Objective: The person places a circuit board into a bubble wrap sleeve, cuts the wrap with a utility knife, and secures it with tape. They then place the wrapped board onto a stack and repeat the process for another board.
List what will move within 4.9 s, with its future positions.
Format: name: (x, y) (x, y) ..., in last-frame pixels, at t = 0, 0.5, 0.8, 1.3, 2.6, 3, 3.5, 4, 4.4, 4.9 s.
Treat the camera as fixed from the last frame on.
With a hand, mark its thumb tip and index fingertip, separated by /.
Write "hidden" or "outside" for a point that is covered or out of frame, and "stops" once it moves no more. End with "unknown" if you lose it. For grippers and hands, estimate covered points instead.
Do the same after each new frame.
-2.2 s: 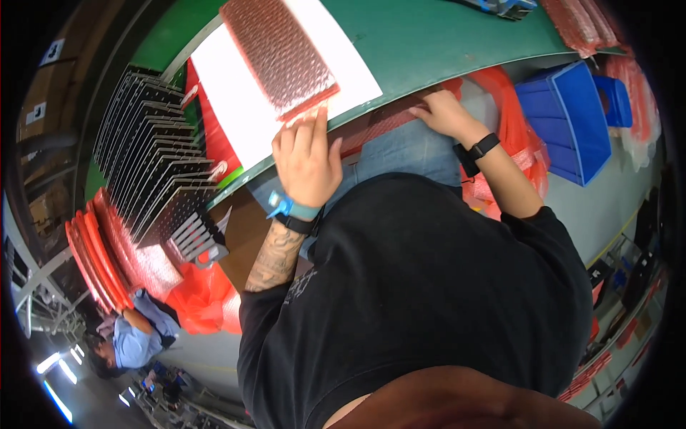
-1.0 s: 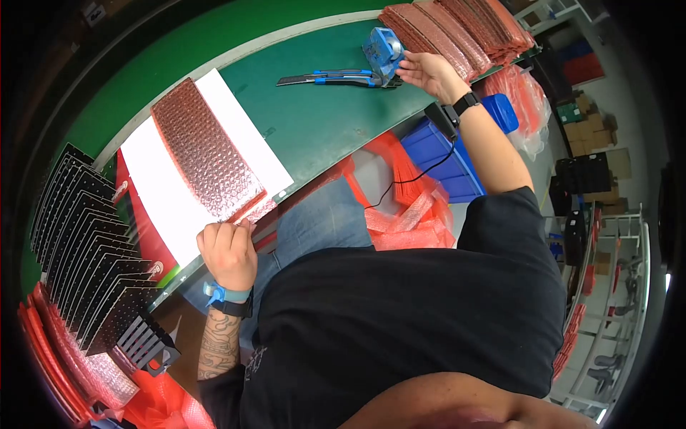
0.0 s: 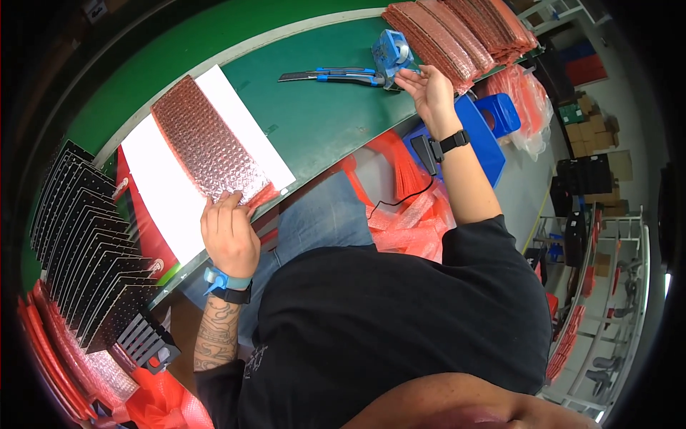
circuit board in pink bubble wrap sleeve: (209, 145) (213, 141) (214, 142) (214, 150) (209, 160) (195, 153) (186, 146) (197, 144) (203, 126) (200, 140)
left hand: (245, 211)/(245, 209) (249, 206)/(249, 206) (249, 207)/(248, 206) (247, 211)/(246, 206) (243, 194)/(237, 192) (237, 194)/(232, 192) (244, 198)/(234, 198) (245, 178)/(233, 191) (223, 153)/(217, 165) (196, 154)/(204, 149)
right hand: (423, 64)/(413, 66) (413, 68)/(407, 75) (413, 70)/(406, 76) (412, 77)/(401, 85) (267, 201)/(259, 195) (248, 184)/(247, 180) (243, 172)/(238, 172) (222, 152)/(224, 146) (268, 133)/(272, 133) (233, 176)/(240, 151)

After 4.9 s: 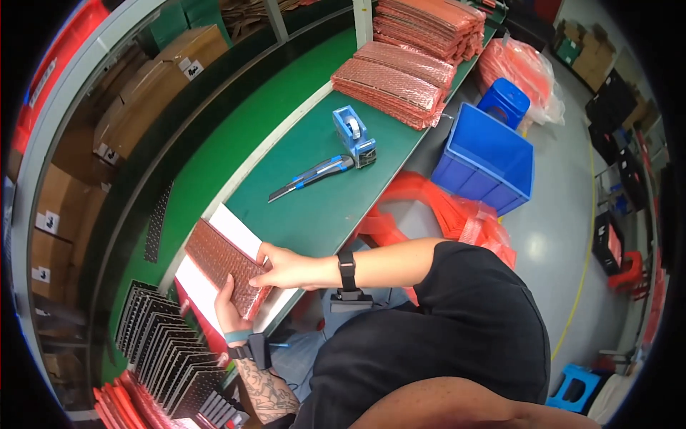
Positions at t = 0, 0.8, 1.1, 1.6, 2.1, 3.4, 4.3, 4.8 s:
circuit board in pink bubble wrap sleeve: (227, 266) (394, 55) (404, 51) (404, 55) (396, 60) hidden hidden hidden
long red bubble wrap tubing: (429, 204) (429, 204) (429, 204) (429, 204) (429, 204) (421, 222) (388, 234) (390, 235)
left hand: (228, 277)/(235, 269) (278, 230)/(268, 221) (254, 268)/(249, 265) (249, 272)/(243, 270) (243, 285)/(240, 283) (308, 220)/(302, 208) (266, 328)/(258, 326) (305, 315)/(302, 305)
right hand: (255, 289)/(259, 267) (443, 59)/(445, 52) (441, 53)/(442, 50) (443, 55)/(443, 56) (393, 94)/(401, 85) (402, 233)/(404, 231) (376, 238)/(376, 236) (386, 255)/(385, 253)

